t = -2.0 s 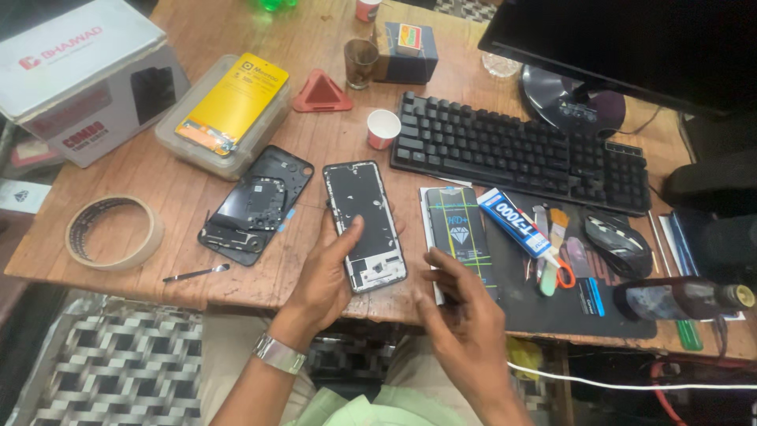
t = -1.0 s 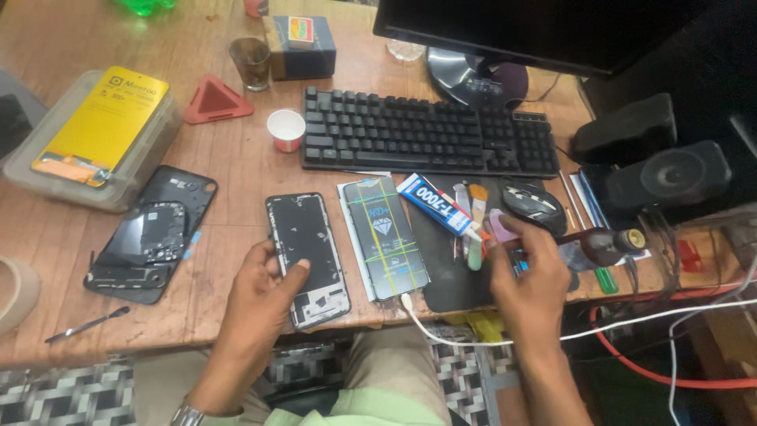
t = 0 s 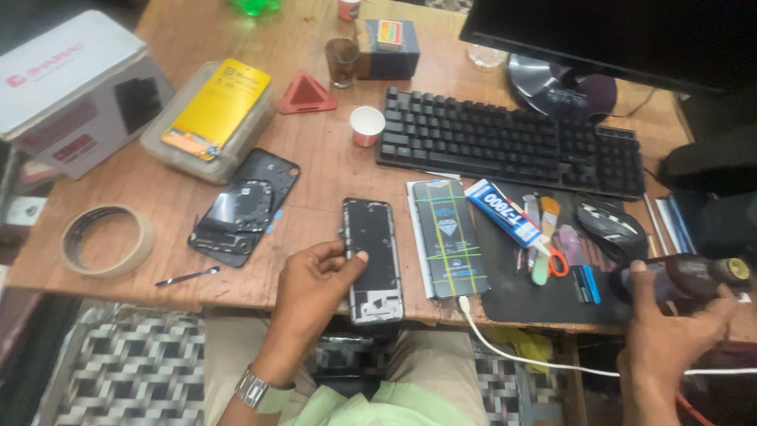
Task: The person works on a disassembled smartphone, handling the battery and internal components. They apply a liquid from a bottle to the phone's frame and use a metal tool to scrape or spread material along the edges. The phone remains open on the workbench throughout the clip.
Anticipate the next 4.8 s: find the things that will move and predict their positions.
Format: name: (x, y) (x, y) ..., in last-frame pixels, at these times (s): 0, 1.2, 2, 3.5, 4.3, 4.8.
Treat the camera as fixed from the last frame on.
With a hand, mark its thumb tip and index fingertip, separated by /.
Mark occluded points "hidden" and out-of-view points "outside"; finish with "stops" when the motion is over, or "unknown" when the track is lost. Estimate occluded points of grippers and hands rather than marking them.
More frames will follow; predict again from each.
brown bottle: (677, 280) (637, 256) (543, 245) (396, 330) (503, 283) (502, 284)
left hand: (365, 255)/(359, 244) (355, 259)/(341, 249) (340, 256)/(332, 261) (366, 312)/(406, 298) (355, 264)/(327, 241) (349, 258)/(339, 252)
right hand: (634, 271)/(713, 272) (584, 265)/(657, 238) (510, 266)/(562, 208) (377, 362)/(403, 299) (470, 314)/(508, 256) (467, 315)/(506, 258)

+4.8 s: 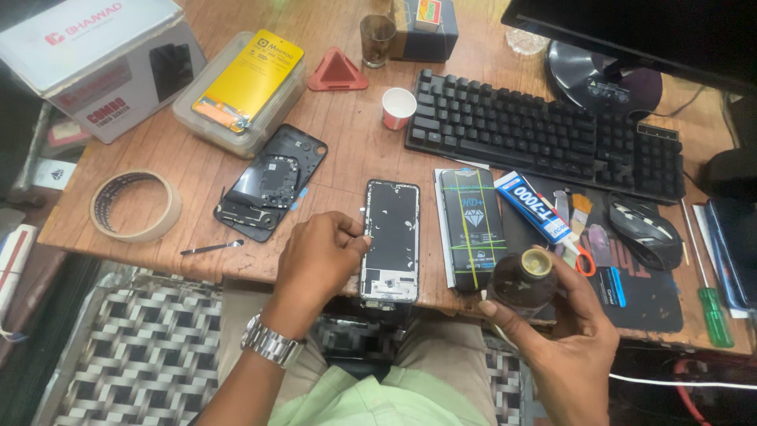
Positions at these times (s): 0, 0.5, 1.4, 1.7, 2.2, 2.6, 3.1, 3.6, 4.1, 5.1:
disassembled smartphone frame: (390, 240) (392, 236) (374, 209) (350, 213) (358, 221) (359, 222) (359, 224) (396, 256) (411, 285) (422, 300)
brown bottle: (526, 280) (528, 281) (537, 282) (536, 281) (531, 281) (532, 282) (531, 281) (541, 260) (518, 217) (493, 213)
left hand: (367, 244)/(356, 238) (367, 232)/(359, 231) (375, 216)/(393, 185) (339, 181)/(395, 180) (355, 192)/(391, 190) (352, 194)/(393, 192) (354, 193)/(398, 192) (372, 243)/(368, 237) (396, 281)/(390, 266) (401, 293)/(397, 281)
right hand: (488, 310)/(533, 254) (492, 308)/(535, 254) (498, 310)/(543, 256) (498, 309)/(542, 257) (496, 312)/(540, 258) (495, 311)/(541, 257) (494, 311)/(539, 257) (506, 292)/(553, 234) (510, 249)/(517, 191) (499, 226)/(480, 197)

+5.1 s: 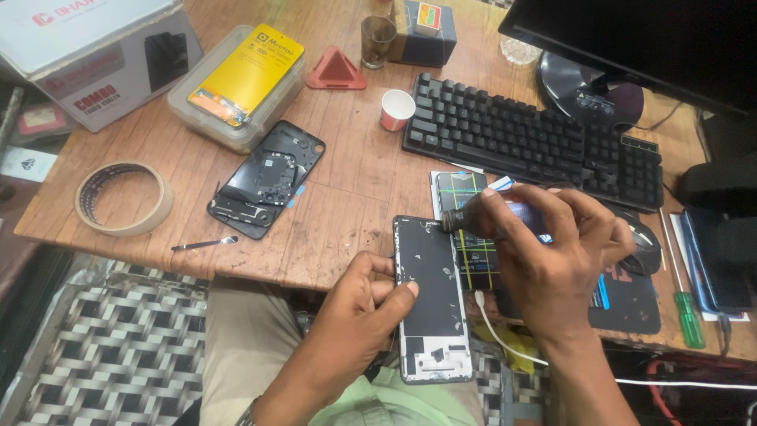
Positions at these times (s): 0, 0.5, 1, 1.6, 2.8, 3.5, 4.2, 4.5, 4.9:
disassembled smartphone frame: (432, 298) (428, 299) (429, 300) (429, 301) (423, 294) (408, 265) (405, 238) (409, 238) (415, 252)
brown bottle: (499, 217) (496, 218) (495, 219) (496, 220) (492, 222) (486, 248) (498, 280) (510, 279) (502, 261)
left hand: (410, 291)/(403, 280) (409, 292)/(401, 280) (409, 293)/(401, 281) (413, 295)/(402, 282) (411, 290)/(399, 277) (401, 268)/(386, 258) (398, 245)/(380, 233) (402, 244)/(383, 233) (410, 257)/(391, 244)
right hand: (503, 229)/(489, 200) (494, 235)/(485, 204) (493, 229)/(483, 206) (494, 231)/(485, 210) (493, 237)/(485, 207) (488, 260)/(474, 230) (484, 302)/(489, 262) (496, 301)/(502, 260) (494, 276)/(492, 244)

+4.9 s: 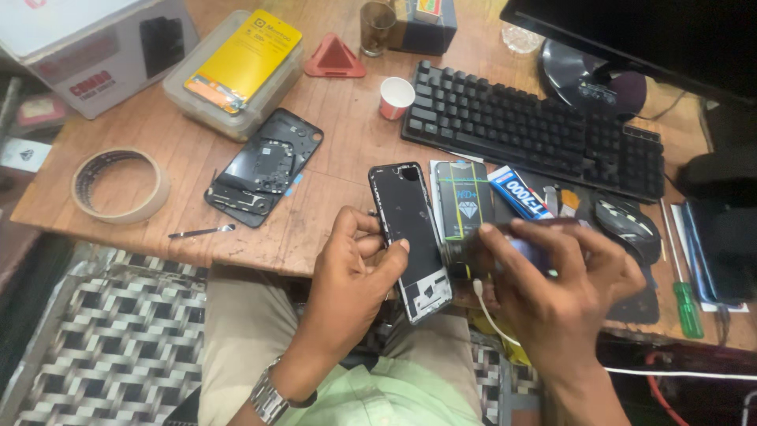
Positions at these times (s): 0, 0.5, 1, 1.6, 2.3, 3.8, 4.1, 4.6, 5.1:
disassembled smartphone frame: (410, 243) (396, 224) (401, 192) (401, 195) (433, 251) (429, 259) stops
brown bottle: (499, 252) (495, 266) (490, 257) (470, 263) (460, 232) (447, 185) (459, 185) (453, 182) (444, 182)
left hand: (406, 247)/(386, 234) (391, 231)/(374, 218) (392, 208)/(376, 197) (392, 206)/(377, 197) (366, 209)/(411, 226) (416, 289)/(405, 240) stops
right hand: (490, 266)/(489, 234) (484, 289)/(484, 251) (485, 282)/(481, 240) (461, 283)/(453, 246) (468, 257)/(438, 212) (459, 208)/(425, 165) (469, 212)/(445, 166) (463, 208)/(436, 166) (452, 201)/(424, 167)

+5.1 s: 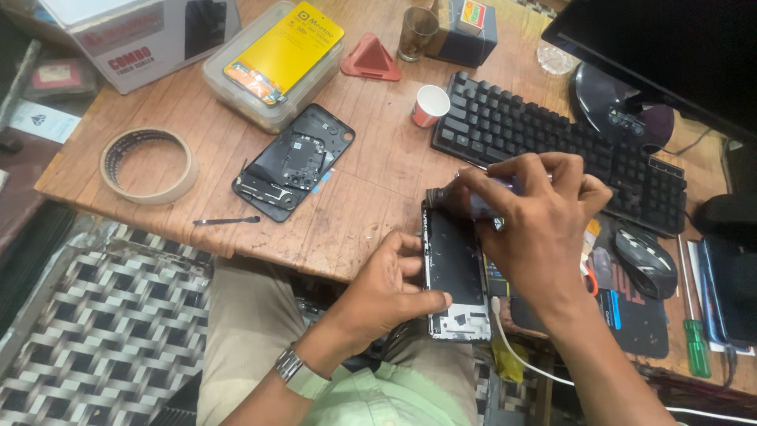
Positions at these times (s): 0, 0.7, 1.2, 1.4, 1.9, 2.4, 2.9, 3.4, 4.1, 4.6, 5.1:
disassembled smartphone frame: (457, 271) (449, 265) (417, 240) (412, 236) (416, 235) (414, 241) (416, 243) (422, 259) (417, 262) (419, 266) (417, 269)
brown bottle: (481, 196) (522, 198) (666, 238) (732, 283) (726, 339) (703, 328) stops
flat metal scraping tool: hidden hidden hidden (593, 239) (593, 239) (593, 239) (593, 239) (579, 242) (566, 290) (603, 280) (452, 228)
left hand: (444, 298)/(434, 250) (438, 294)/(425, 245) (410, 264)/(390, 225) (407, 260)/(390, 224) (412, 256)/(395, 219) (406, 258)/(390, 223) (407, 260)/(391, 225) (413, 260)/(397, 246) (404, 257)/(393, 250) (408, 260)/(394, 254) (408, 264)/(393, 263)
right hand: (486, 216)/(465, 179) (509, 231)/(525, 176) (656, 248)/(714, 223) (726, 284)/outside (717, 336)/outside (693, 324)/outside (574, 292)/(596, 280) (568, 270)/(583, 270) (589, 311)/(586, 314) (604, 293)/(594, 261) (423, 229)/(423, 215)

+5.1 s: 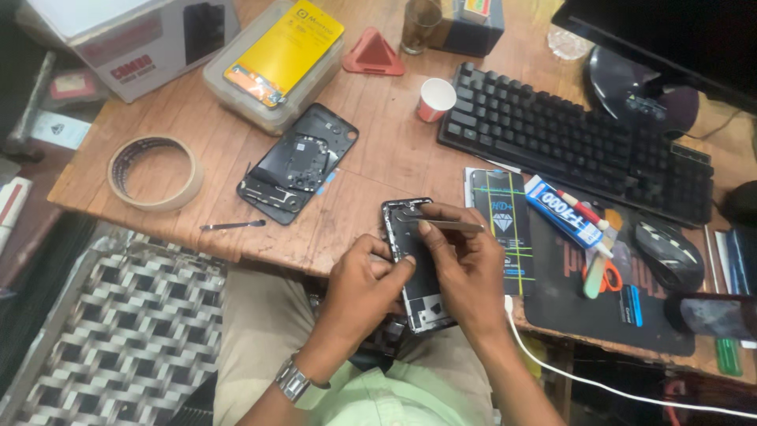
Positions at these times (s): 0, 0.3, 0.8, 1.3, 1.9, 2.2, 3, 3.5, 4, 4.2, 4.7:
flat metal scraping tool: (453, 224) (452, 216) (449, 206) (437, 210) (432, 207) (443, 206) (440, 205) (447, 200) (435, 191) (436, 187) (450, 196)
right hand: (423, 225)/(424, 211) (419, 216)/(423, 208) (419, 204)/(422, 200) (408, 205)/(410, 203) (403, 209)/(407, 203) (407, 208)/(409, 203) (412, 203)/(415, 199) (409, 205)/(414, 199) (404, 206)/(405, 201) (406, 201)/(409, 193) (415, 201)/(418, 196)

